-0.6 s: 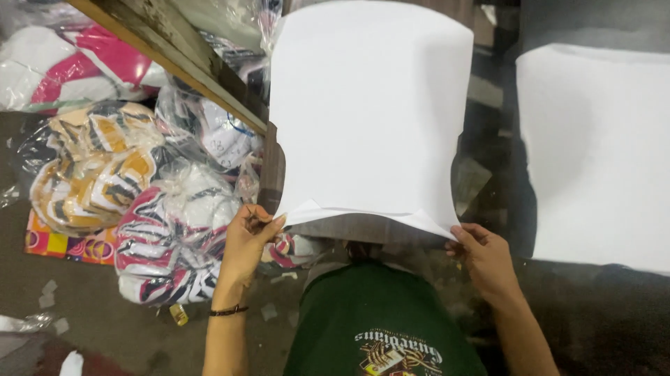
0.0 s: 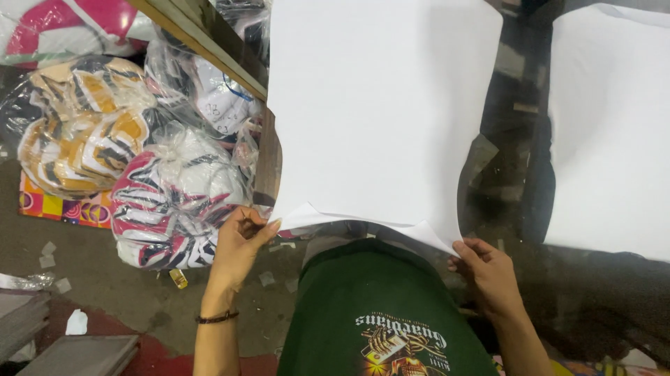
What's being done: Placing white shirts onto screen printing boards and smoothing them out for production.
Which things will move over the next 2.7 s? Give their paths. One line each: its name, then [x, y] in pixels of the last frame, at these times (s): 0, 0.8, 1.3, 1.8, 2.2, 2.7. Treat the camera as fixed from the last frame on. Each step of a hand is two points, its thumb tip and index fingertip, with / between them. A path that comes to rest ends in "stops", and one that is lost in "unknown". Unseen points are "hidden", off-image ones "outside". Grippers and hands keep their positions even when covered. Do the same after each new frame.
white shirt panel: [379, 104] [377, 96] [377, 91] [378, 98] [376, 101] [379, 86]
left hand: [276, 224]/[261, 225] [346, 252]/[336, 249] [336, 210]/[330, 214] [279, 78]/[260, 59] [279, 1]/[271, 2] outside
right hand: [456, 246]/[453, 244] [404, 251]/[396, 237] [413, 223]/[408, 211] [475, 106]/[499, 94] [493, 34]/[506, 31] outside/[516, 23]

